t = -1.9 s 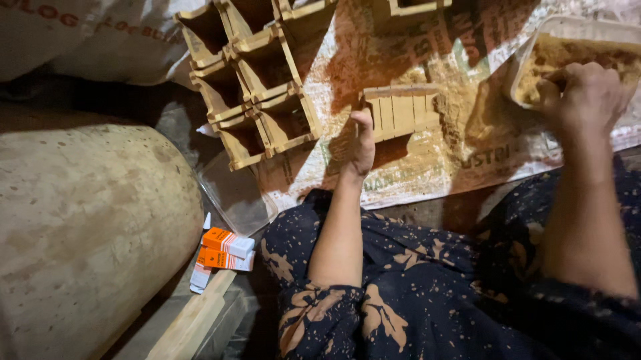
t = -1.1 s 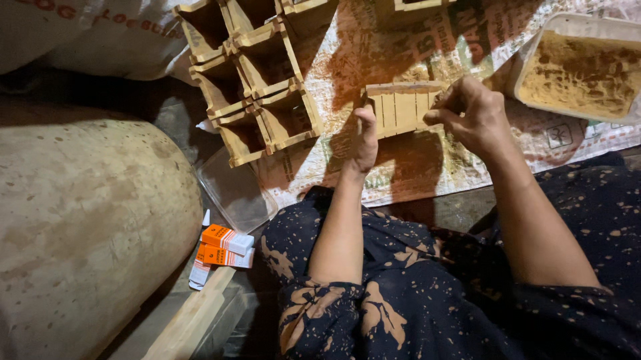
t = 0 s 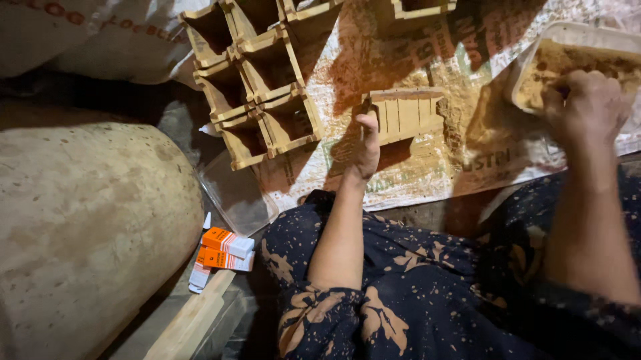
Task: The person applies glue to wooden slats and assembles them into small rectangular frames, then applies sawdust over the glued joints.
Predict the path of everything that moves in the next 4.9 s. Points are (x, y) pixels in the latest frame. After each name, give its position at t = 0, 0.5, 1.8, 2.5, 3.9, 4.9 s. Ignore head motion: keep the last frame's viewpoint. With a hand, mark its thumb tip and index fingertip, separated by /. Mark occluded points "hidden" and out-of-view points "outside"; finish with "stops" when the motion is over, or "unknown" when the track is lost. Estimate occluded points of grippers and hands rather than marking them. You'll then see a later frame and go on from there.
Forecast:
left hand: (369, 115)/(376, 110) (377, 116)/(378, 106) (369, 117)/(370, 102) (369, 114)/(371, 118) (360, 124)/(368, 109) (377, 115)/(374, 105)
right hand: (547, 92)/(557, 99) (425, 136)/(413, 134) (554, 85)/(557, 83) (441, 126)/(444, 121) (432, 131)/(437, 124) (427, 115)/(438, 106)

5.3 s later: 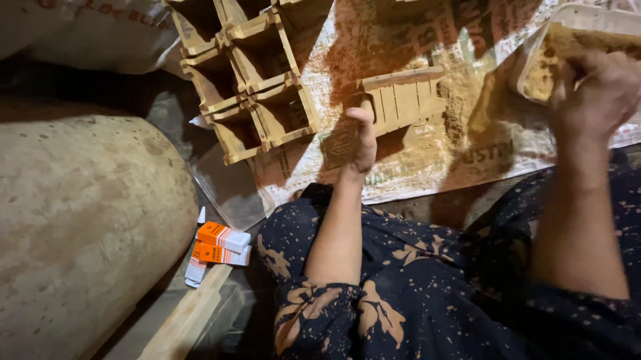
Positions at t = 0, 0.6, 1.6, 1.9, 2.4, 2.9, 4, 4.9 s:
left hand: (358, 109)/(362, 85) (359, 106)/(366, 108) (360, 114)/(363, 97) (374, 112)/(366, 89) (359, 105)/(366, 95) (368, 110)/(378, 96) (377, 112)/(366, 98) (351, 111)/(380, 113)
right hand: (559, 60)/(562, 58) (462, 106)/(455, 117) (424, 128)/(405, 120) (421, 131)/(399, 129) (542, 90)/(555, 86) (404, 126)/(404, 131) (403, 134)/(384, 132) outside

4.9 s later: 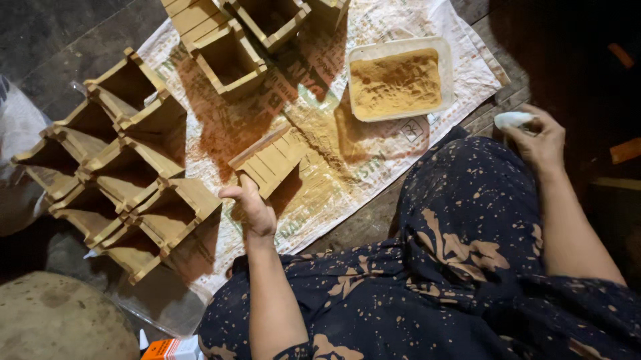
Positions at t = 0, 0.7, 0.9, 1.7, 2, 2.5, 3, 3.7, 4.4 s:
small slatted wooden box frame: (270, 160) (275, 161) (287, 155) (272, 159) (270, 159) (284, 151) (290, 150) stops
small white glue bottle: (515, 121) (393, 106) (314, 174) (268, 213) (267, 213) (265, 215) (275, 207) (288, 194) (299, 182)
left hand: (224, 187)/(257, 175) (241, 179)/(242, 166) (249, 175)/(251, 160) (233, 177)/(250, 152) (232, 179)/(251, 152) (251, 175)/(272, 162) (264, 174)/(272, 160) (271, 172)/(277, 161) (264, 172)/(269, 157)
right hand: (503, 127)/(521, 108) (396, 110)/(404, 94) (329, 180)/(330, 159) (291, 203)/(285, 200) (291, 203)/(284, 202) (291, 202)/(282, 204) (297, 194)/(293, 196) (305, 185)/(305, 183) (319, 172)/(314, 171)

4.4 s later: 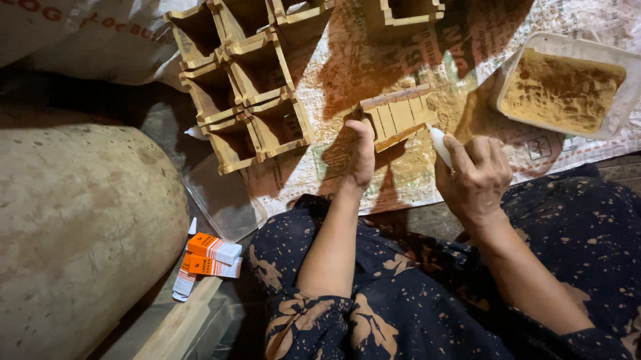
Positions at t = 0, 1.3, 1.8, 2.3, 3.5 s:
small slatted wooden box frame: (398, 117) (377, 122) (411, 144) (439, 174) (460, 171)
small white glue bottle: (442, 145) outside hidden hidden outside
left hand: (363, 125)/(372, 113) (388, 141)/(374, 146) (402, 196)/(397, 191) (424, 199)/(435, 195) (461, 209)/(438, 138)
right hand: (447, 146)/(446, 142) outside unknown

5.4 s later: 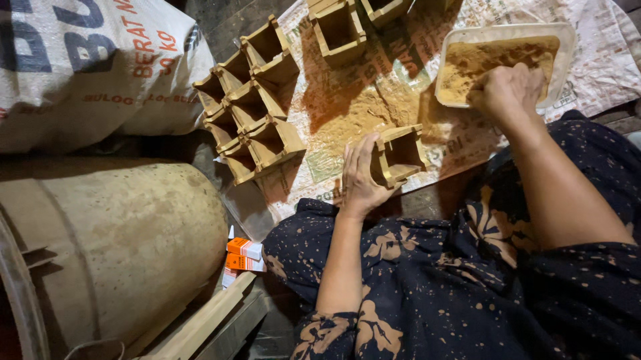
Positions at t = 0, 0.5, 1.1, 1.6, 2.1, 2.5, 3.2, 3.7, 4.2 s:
small slatted wooden box frame: (401, 155) (397, 158) (393, 160) (388, 157) (395, 150) (387, 146) stops
left hand: (407, 175)/(376, 135) (397, 177)/(382, 132) (402, 176)/(378, 131) (398, 175)/(373, 130) (395, 177)/(367, 131) (398, 172)/(357, 129) stops
right hand: (483, 95)/(481, 102) (397, 136)/(402, 136) (386, 143)/(384, 144) (388, 145)/(375, 136) (421, 110)/(418, 111) (489, 92)/(489, 99) (421, 155)/(423, 151) (421, 151)/(419, 142) (487, 85)/(485, 96)

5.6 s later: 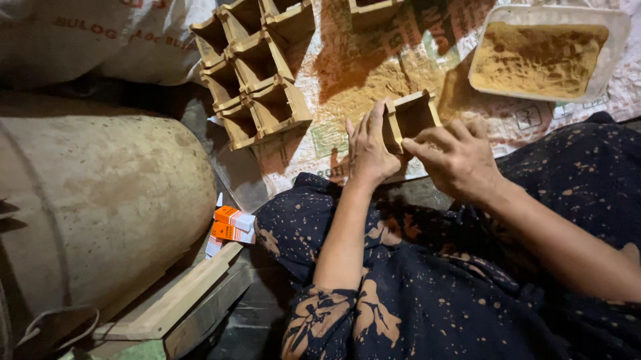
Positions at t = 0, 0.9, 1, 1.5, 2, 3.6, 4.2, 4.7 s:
small white glue bottle: hidden hidden hidden hidden hidden outside outside (455, 105)
left hand: (405, 146)/(386, 99) (409, 152)/(384, 99) (405, 151)/(382, 100) (411, 149)/(382, 100) (414, 151)/(388, 95) (419, 149)/(382, 106) (391, 156)/(389, 109) (410, 159)/(380, 105)
right hand: (421, 147)/(410, 146) (425, 143)/(404, 147) (421, 146)/(404, 152) (497, 77)/(512, 92) (404, 103)/(405, 99) outside (638, 77)/outside (462, 109)/(464, 99)

